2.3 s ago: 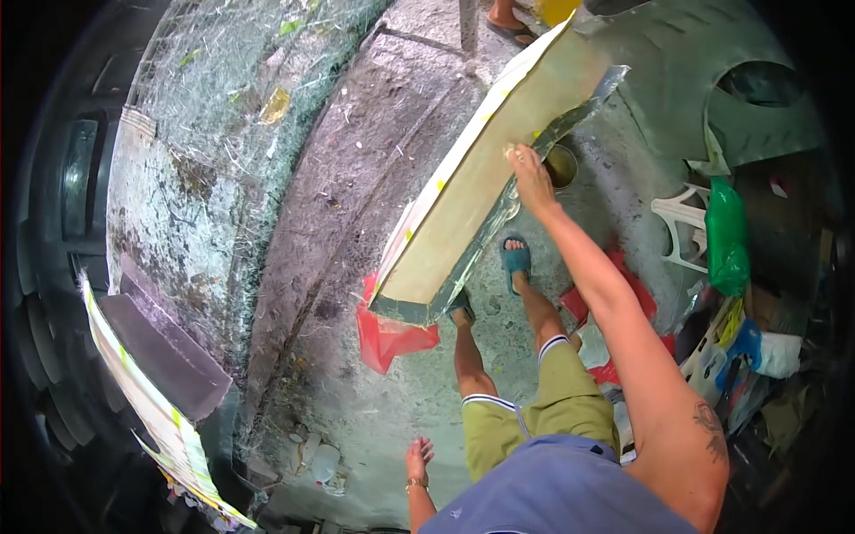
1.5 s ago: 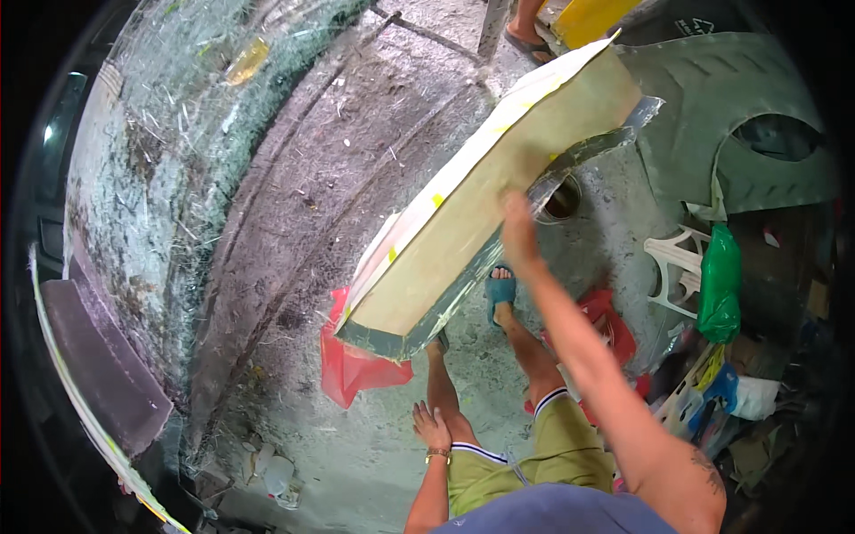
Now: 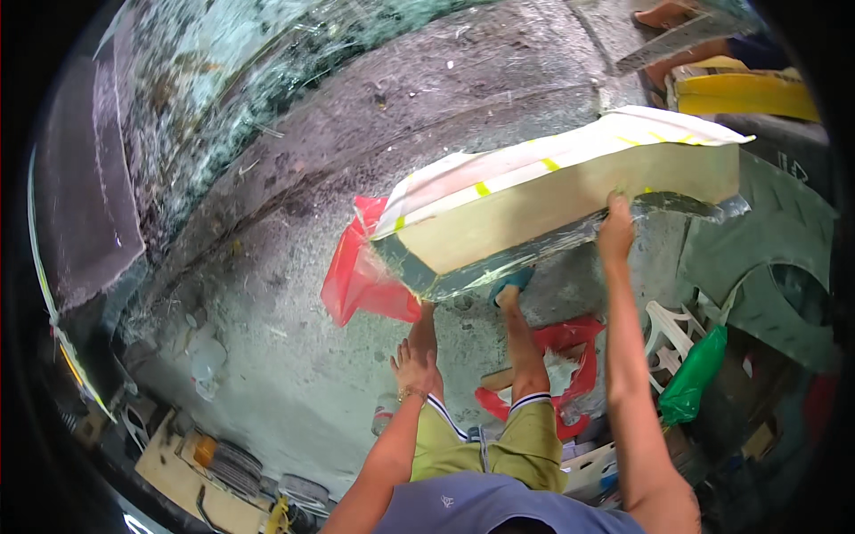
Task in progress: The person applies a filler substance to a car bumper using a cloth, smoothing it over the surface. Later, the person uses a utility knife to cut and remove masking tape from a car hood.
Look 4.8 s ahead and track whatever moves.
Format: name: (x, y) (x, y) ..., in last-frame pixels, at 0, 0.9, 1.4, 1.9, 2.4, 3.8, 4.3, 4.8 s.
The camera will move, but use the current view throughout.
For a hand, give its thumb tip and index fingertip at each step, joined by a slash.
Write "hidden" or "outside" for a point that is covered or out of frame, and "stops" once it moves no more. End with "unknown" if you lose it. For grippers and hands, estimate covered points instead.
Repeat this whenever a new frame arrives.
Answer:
small yellowish cloth: (616, 196) (439, 275) (629, 297) (600, 355) (612, 371) (621, 351) (654, 342) (714, 294)
left hand: (430, 354)/(410, 345) (433, 349)/(416, 343) (396, 319)/(382, 308) (349, 300)/(353, 299) (355, 292)/(363, 294) (360, 330)/(375, 327) (405, 325)/(407, 321) (483, 327)/(484, 321)
right hand: (612, 213)/(611, 196) (471, 291)/(446, 279) (625, 307)/(624, 292) (594, 362)/(592, 350) (609, 378)/(608, 363) (631, 341)/(619, 342) (660, 343)/(654, 318) (722, 291)/(707, 278)

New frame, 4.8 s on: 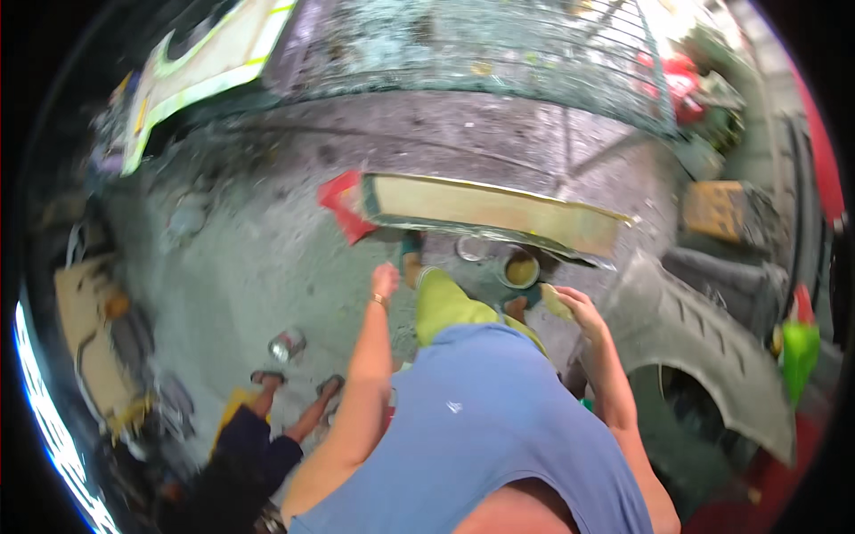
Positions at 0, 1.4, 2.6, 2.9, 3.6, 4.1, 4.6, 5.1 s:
small yellowish cloth: (554, 302) (405, 224) (390, 217) (440, 228) (417, 216) (475, 231) (541, 245) (566, 251)
left hand: (391, 263)/(394, 266) (395, 237)/(398, 237) (374, 242)/(396, 239) (367, 243)/(390, 240) (384, 255)/(398, 255) (467, 257)/(480, 261) (542, 263)/(559, 271) (538, 255)/(563, 257)
right hand: (560, 299)/(552, 290) (410, 233)/(405, 225) (402, 229)/(390, 218) (454, 238)/(439, 226) (433, 225)/(420, 219) (494, 240)/(478, 231) (555, 249)/(545, 248) (584, 258)/(570, 252)

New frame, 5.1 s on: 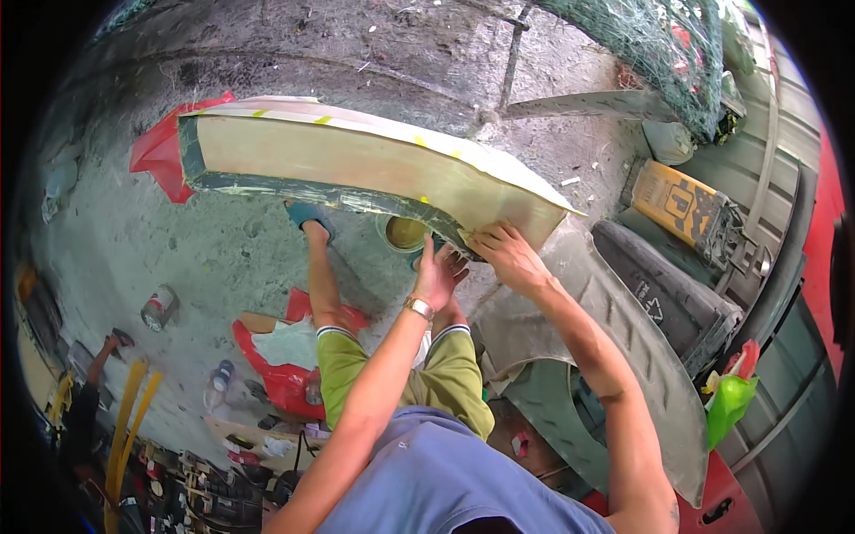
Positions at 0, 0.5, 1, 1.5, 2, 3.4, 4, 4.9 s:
small yellowish cloth: (469, 238) (476, 232) (414, 201) (425, 195) (468, 226) (534, 224) (537, 233) (534, 211)
left hand: (425, 234)/(463, 237) (421, 242)/(452, 243) (409, 244)/(460, 242) (408, 244)/(454, 242) (405, 240)/(456, 243) (457, 257)/(456, 253) stops
right hand: (494, 254)/(474, 241) (509, 254)/(484, 232) (426, 216)/(422, 211) (430, 206)/(420, 198) (481, 245)/(472, 238) (533, 236)/(534, 223) (539, 238)/(533, 231) (522, 237)/(534, 213)

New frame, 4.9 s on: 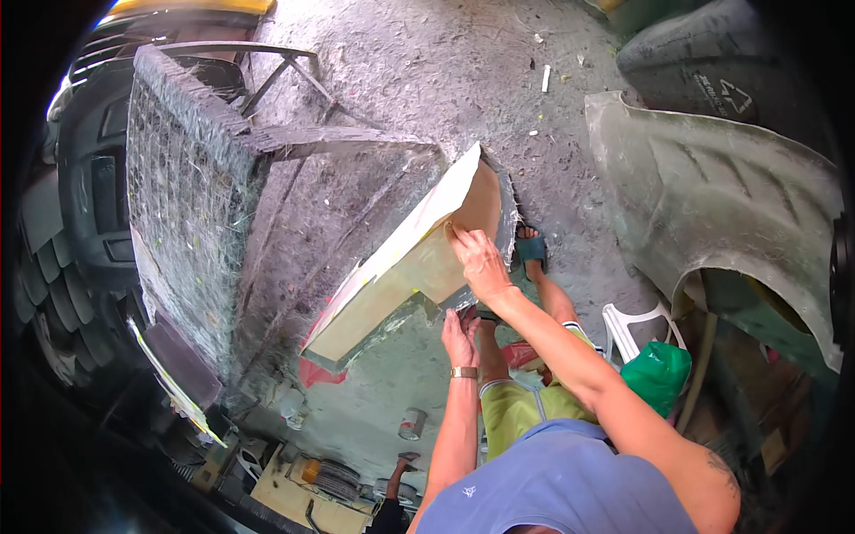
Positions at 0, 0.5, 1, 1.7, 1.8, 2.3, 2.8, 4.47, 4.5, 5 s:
small yellowish cloth: (453, 232) (457, 258) (423, 263) (600, 228) (626, 243) (599, 261) (569, 263) (468, 217) (470, 211) (477, 214)
left hand: (450, 311)/(460, 304) (455, 307)/(467, 307) (471, 302)/(480, 301) (477, 283)/(492, 282) (479, 286)/(488, 286) (477, 369)/(482, 367) (482, 344)/(488, 334) (444, 321)/(456, 317) (443, 322)/(455, 318) (444, 336)/(456, 334)
right hand: (467, 260)/(455, 233) (466, 282)/(456, 266) (433, 287)/(417, 268) (594, 219)/(583, 213) (619, 237)/(611, 232) (586, 259)/(591, 259) (568, 259)/(563, 242) (470, 223)/(463, 223) (470, 215)/(465, 218) (480, 222)/(476, 223)

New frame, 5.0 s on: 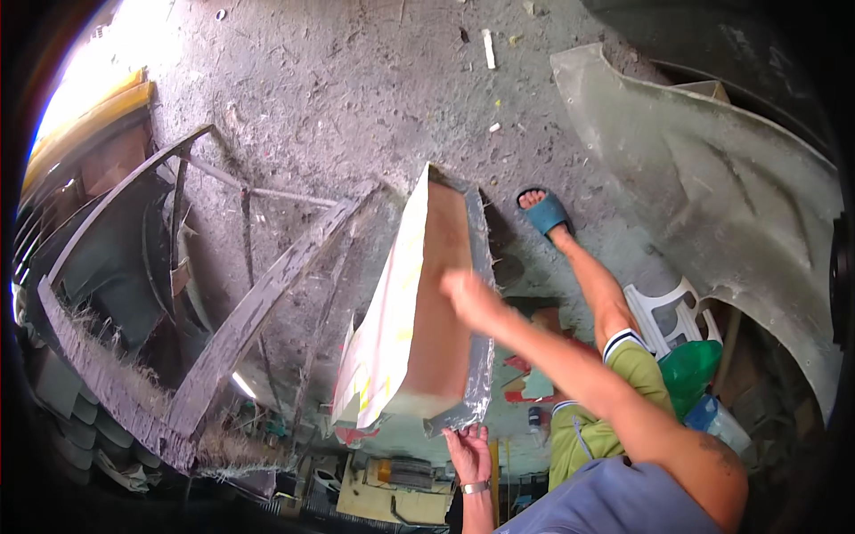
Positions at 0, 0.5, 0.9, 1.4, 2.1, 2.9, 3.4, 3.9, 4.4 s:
small yellowish cloth: (448, 280) (454, 210) (467, 196) (472, 282) (620, 491) (611, 428) (563, 416) (574, 400) (556, 409)
round metal tin lid: (436, 311) (436, 311) (436, 311) (436, 311) (436, 311) (436, 311) (436, 311) (454, 298) hidden
left hand: (443, 434)/(456, 424) (446, 440)/(459, 429) (446, 438)/(455, 424) (446, 413)/(456, 401) (489, 417)/(496, 411) (502, 425)/(505, 419) (478, 341)/(480, 340) (450, 296)/(450, 299) (452, 332)/(447, 332)
right hand: (454, 290)/(449, 292) (457, 213)/(456, 219) (472, 198)/(470, 199) (488, 282)/(487, 284) (663, 416)/(656, 398) (620, 369)/(615, 353) (591, 381)/(586, 373) (607, 372)/(605, 372) (587, 389)/(585, 376)

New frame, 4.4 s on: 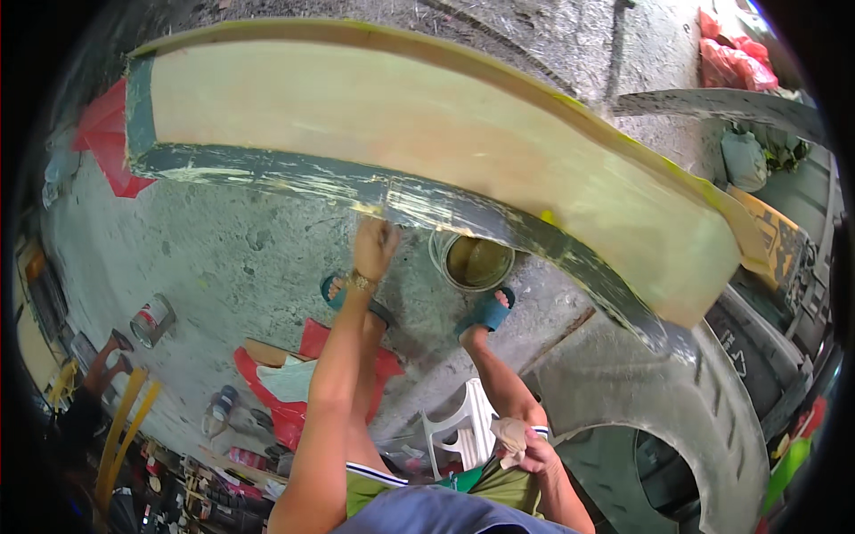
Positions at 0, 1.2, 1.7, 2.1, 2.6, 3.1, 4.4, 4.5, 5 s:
small yellowish cloth: (510, 439) (481, 270) (470, 285) (470, 285) hidden hidden hidden hidden hidden
left hand: (394, 235)/(389, 228) (332, 387)/(331, 383) (317, 438)/(319, 433) (196, 403)/(200, 394) (200, 424)/(209, 418) (159, 389)/(166, 381) (122, 339)/(123, 336) (122, 354)/(125, 350) (129, 388)/(126, 379)
right hand: (525, 434)/(506, 421) (492, 281)/(488, 248) (561, 348)/(560, 328) (364, 348)/(363, 310) (284, 188)/(299, 184) (35, 245)/(41, 231) unknown

